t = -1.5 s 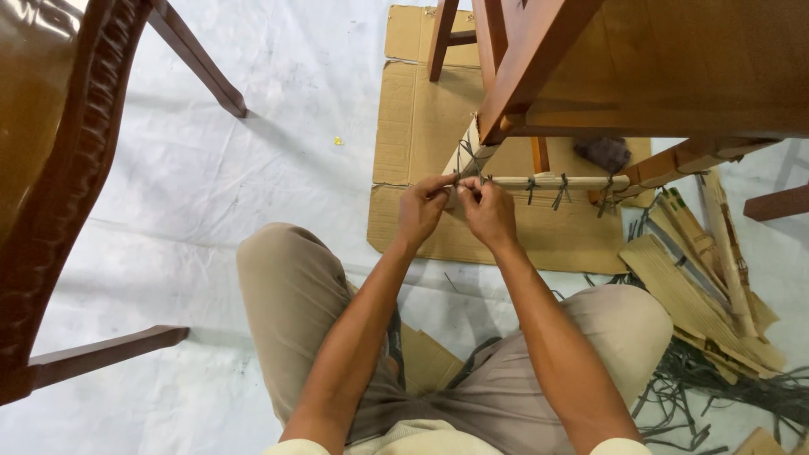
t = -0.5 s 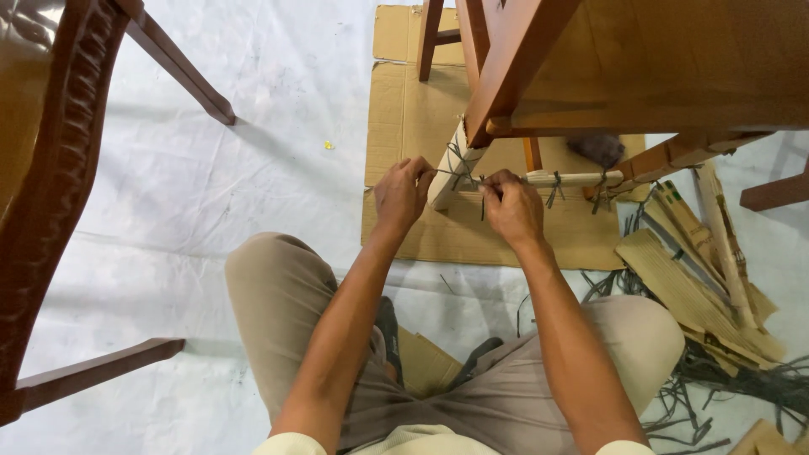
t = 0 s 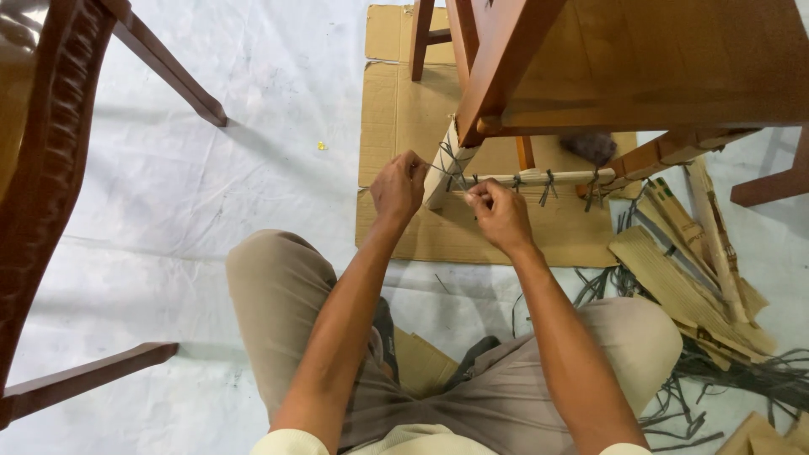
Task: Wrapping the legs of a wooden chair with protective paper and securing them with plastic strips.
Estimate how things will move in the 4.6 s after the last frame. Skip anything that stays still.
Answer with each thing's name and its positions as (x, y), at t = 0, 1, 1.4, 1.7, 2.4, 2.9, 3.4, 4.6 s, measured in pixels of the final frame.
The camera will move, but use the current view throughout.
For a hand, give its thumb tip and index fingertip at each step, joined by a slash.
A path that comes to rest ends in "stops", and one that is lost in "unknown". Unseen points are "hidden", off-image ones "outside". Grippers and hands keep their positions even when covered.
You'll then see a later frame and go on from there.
left hand: (424, 165)/(418, 167) (445, 200)/(448, 199) (448, 202)/(448, 193) (446, 207)/(448, 198) (434, 186)/(434, 180) (438, 181)/(443, 185) (440, 175)/(444, 183) (441, 188)/(439, 176)
right hand: (469, 196)/(473, 194) (443, 208)/(440, 211) (453, 189)/(456, 194) (453, 187)/(457, 191) (452, 192)/(450, 184) (452, 194)/(451, 187) (450, 184)/(460, 183) (450, 187)/(450, 181)

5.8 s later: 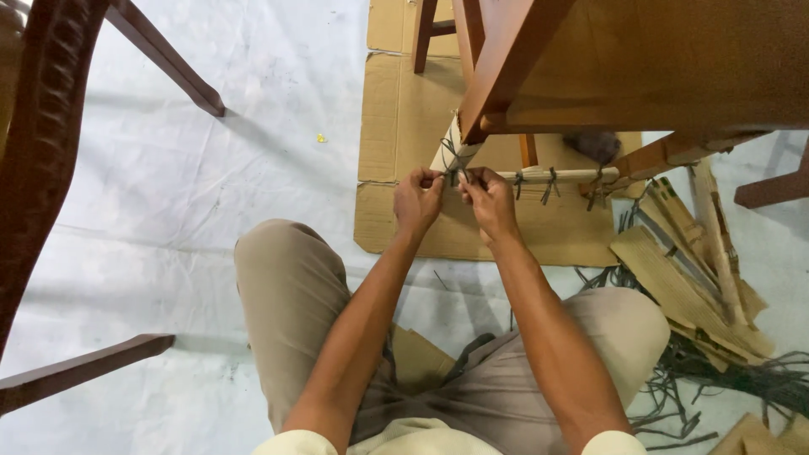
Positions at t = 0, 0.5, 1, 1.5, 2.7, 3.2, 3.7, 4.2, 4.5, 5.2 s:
dark green plastic strip: (451, 174) (452, 174) (472, 181) stops
dark green plastic strip: hidden hidden hidden (522, 300) (515, 278) (507, 241) (524, 189) (475, 180) (436, 170) (451, 202)
left hand: (440, 176)/(435, 177) (450, 186)/(444, 188) (492, 236)/(483, 238) (517, 290)/(511, 288) (522, 249)/(524, 254) (511, 228)/(519, 231) (460, 213)/(454, 213) (436, 167)/(454, 151) (428, 172)/(427, 170) (447, 199)/(445, 211)
right hand: (462, 176)/(461, 181) (481, 166)/(476, 164) (539, 201)/(538, 194) (555, 287)/(563, 283) (511, 298)/(517, 298) (505, 261)/(517, 244) (528, 188)/(523, 203) (474, 170)/(472, 164) (480, 181)/(479, 190) (461, 211)/(457, 212)

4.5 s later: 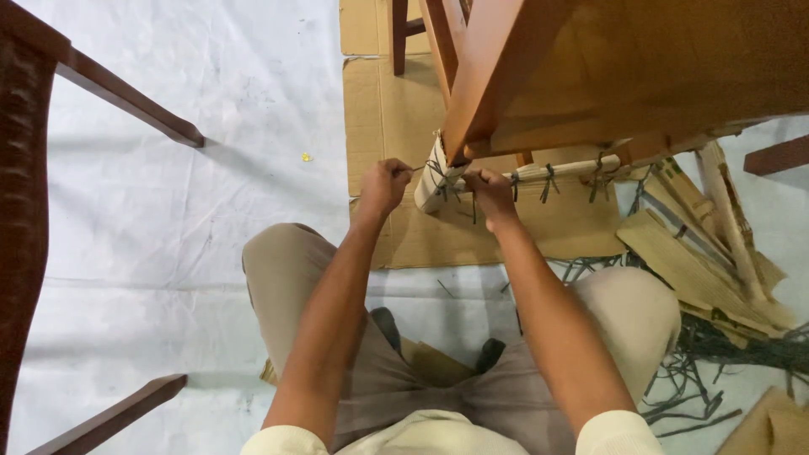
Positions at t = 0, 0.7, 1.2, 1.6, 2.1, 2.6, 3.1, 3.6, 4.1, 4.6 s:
dark green plastic strip: (420, 168) (439, 198) (448, 204) (444, 204) (442, 202) (440, 194) (440, 196) (432, 197) (437, 193) (440, 191)
left hand: (412, 171)/(411, 169) (435, 196)/(434, 207) (447, 200)/(446, 206) (443, 206)/(438, 205) (442, 207)/(438, 206) (438, 203)/(437, 198) (446, 205)/(447, 204) (430, 198)/(425, 198) (428, 186)/(434, 192) (433, 193)/(435, 194)
right hand: (466, 174)/(466, 183) (449, 207)/(446, 208) (448, 215)/(443, 220) (455, 209)/(452, 205) (440, 197)/(443, 197) (442, 194)/(444, 197) (443, 197)/(442, 189) (440, 206)/(438, 198) (443, 201)/(444, 199) (443, 195)/(444, 194)

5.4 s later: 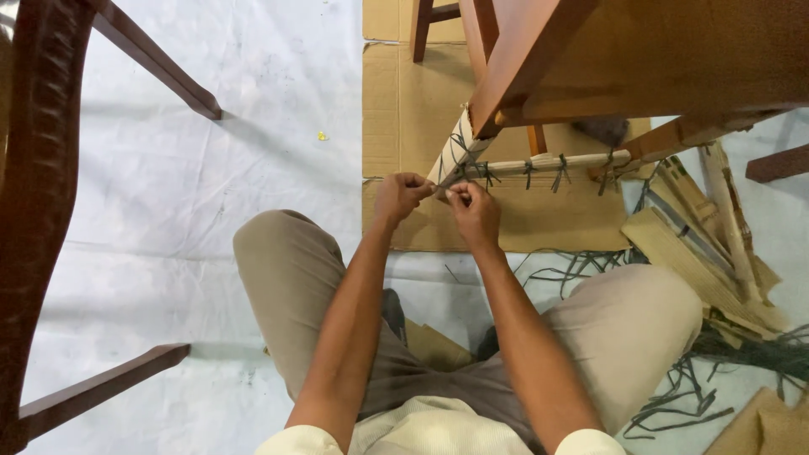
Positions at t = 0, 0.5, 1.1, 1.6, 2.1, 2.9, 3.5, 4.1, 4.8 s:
left hand: (432, 186)/(426, 190) (427, 164)/(426, 168) (427, 161)/(425, 164) (427, 173)/(427, 174) (446, 187)/(445, 188) (439, 195)/(441, 189) (441, 186)/(437, 186) (439, 181)/(444, 187) (440, 179)/(443, 186)

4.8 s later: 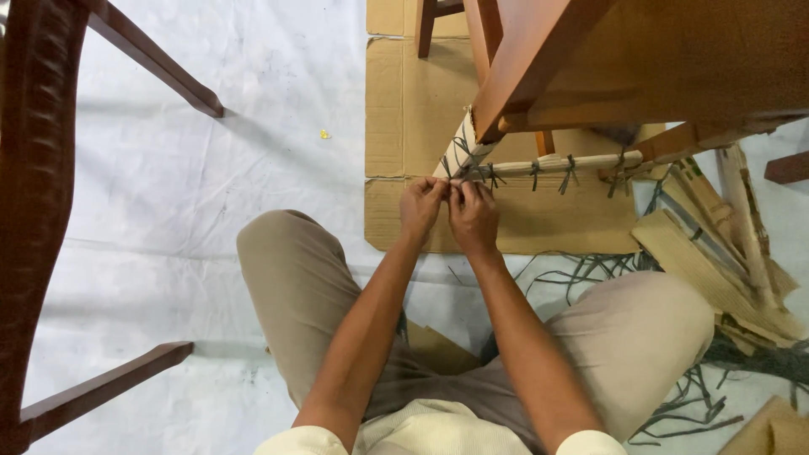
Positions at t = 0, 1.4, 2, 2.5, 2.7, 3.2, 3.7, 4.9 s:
left hand: (443, 178)/(447, 184) (440, 184)/(437, 180) (437, 179)/(435, 176) (443, 182)/(439, 180) (446, 187)/(442, 184) (476, 225)/(473, 223) (508, 256)/(504, 253) (504, 258)/(499, 256)
right hand: (454, 186)/(457, 186) (449, 188)/(453, 186) (457, 188)/(465, 190) (454, 192)/(459, 190) (464, 196)/(464, 194) (506, 222)/(502, 222) (533, 270)/(537, 270) (543, 277)/(558, 267)

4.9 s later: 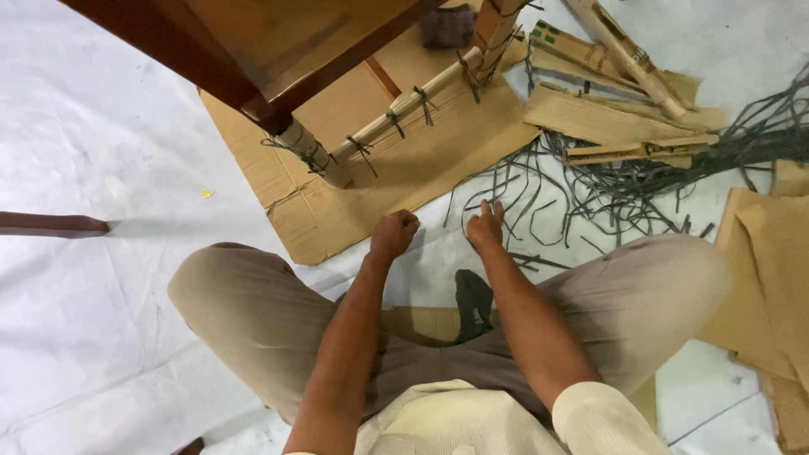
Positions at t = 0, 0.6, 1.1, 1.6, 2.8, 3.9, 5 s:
dark green plastic strip: (484, 198) (442, 180) (406, 206) (389, 212) (372, 220) (364, 181) (340, 212)
left hand: (417, 223)/(414, 223) (412, 212)/(411, 214) (407, 207)/(406, 208) (356, 190)/(370, 189) (360, 207)/(373, 207) (277, 170)/(289, 169) (295, 163)/(307, 159)
right hand: (475, 215)/(485, 200) (438, 208)/(440, 199) (405, 226)/(409, 220) (409, 222)/(413, 219) (381, 220)/(390, 226) (377, 187)/(374, 184) (340, 184)/(334, 180)

